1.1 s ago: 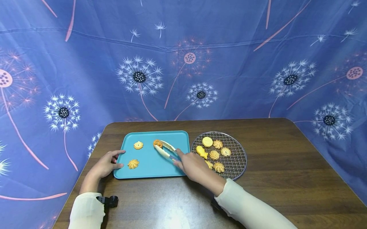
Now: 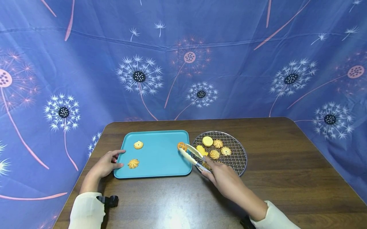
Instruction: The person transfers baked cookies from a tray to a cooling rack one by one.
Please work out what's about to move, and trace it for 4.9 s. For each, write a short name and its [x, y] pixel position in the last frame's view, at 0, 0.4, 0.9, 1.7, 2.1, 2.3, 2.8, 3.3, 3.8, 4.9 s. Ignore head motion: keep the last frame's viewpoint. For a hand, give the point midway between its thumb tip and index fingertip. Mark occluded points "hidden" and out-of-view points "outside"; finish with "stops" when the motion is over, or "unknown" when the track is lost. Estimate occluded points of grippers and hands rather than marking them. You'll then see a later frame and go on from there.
cream-tipped metal tongs: [201, 163] [219, 162] [236, 158] [246, 157] [246, 157] [245, 158] [233, 163] [217, 165] [200, 166] [164, 170]
brown pretzel-shaped cookie: [182, 146] [199, 142] [217, 139] [228, 140] stops
right hand: [207, 166] [224, 163] [241, 159] [252, 158] [253, 158] [250, 159] [238, 165] [222, 166] [204, 168] [169, 171]

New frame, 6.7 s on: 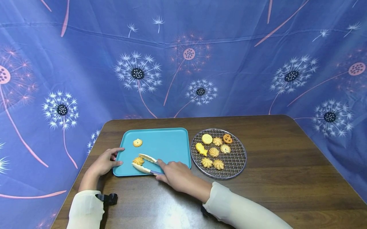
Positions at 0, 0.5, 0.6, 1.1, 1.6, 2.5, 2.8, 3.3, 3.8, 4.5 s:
cream-tipped metal tongs: [156, 168] [163, 170] [166, 170] [178, 172] [191, 172] [224, 174] [236, 174] [250, 174] stops
golden swirl cookie: [139, 162] [145, 162] [147, 162] [157, 161] [170, 159] [202, 157] [214, 156] [228, 157] [230, 160] [229, 161]
right hand: [159, 170] [168, 171] [170, 172] [182, 173] [195, 174] [228, 176] [240, 176] [256, 178] stops

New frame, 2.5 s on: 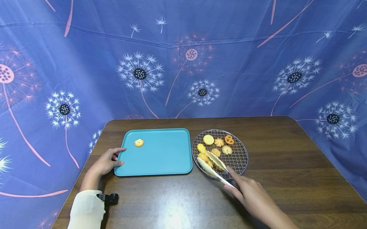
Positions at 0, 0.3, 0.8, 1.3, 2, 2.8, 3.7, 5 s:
cream-tipped metal tongs: [225, 176] [238, 176] [252, 176] [252, 178] [251, 176] [232, 173] [207, 167] [180, 163]
golden swirl cookie: [204, 158] [216, 157] [230, 158] [232, 162] stops
right hand: [230, 177] [242, 178] [258, 179] [258, 181] [258, 180] [237, 175] [212, 168] [184, 165]

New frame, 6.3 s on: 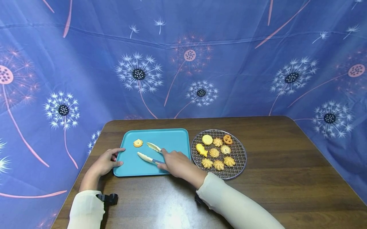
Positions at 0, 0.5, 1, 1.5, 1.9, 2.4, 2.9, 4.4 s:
cream-tipped metal tongs: [159, 157] [154, 153] [151, 151] [152, 150] [153, 151] [157, 154] [162, 158] [190, 164]
pale flower cookie with dark specks: [138, 143] [138, 143] [138, 142] [139, 142] [139, 144] [142, 145] [146, 148] [170, 148]
right hand: [162, 158] [157, 154] [154, 151] [155, 151] [156, 153] [160, 155] [165, 160] [193, 164]

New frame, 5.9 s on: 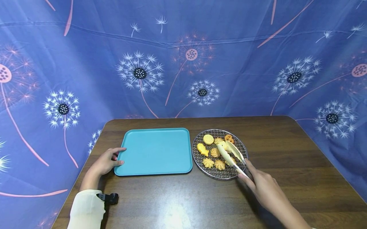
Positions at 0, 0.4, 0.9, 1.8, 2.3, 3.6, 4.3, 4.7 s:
cream-tipped metal tongs: [242, 168] [254, 168] [256, 168] [257, 168] [261, 163] [266, 154] [261, 151] [260, 152]
pale flower cookie with dark specks: [222, 146] [235, 148] [239, 149] stops
right hand: [247, 168] [259, 169] [262, 169] [264, 169] [268, 164] [273, 156] [268, 153] [268, 154]

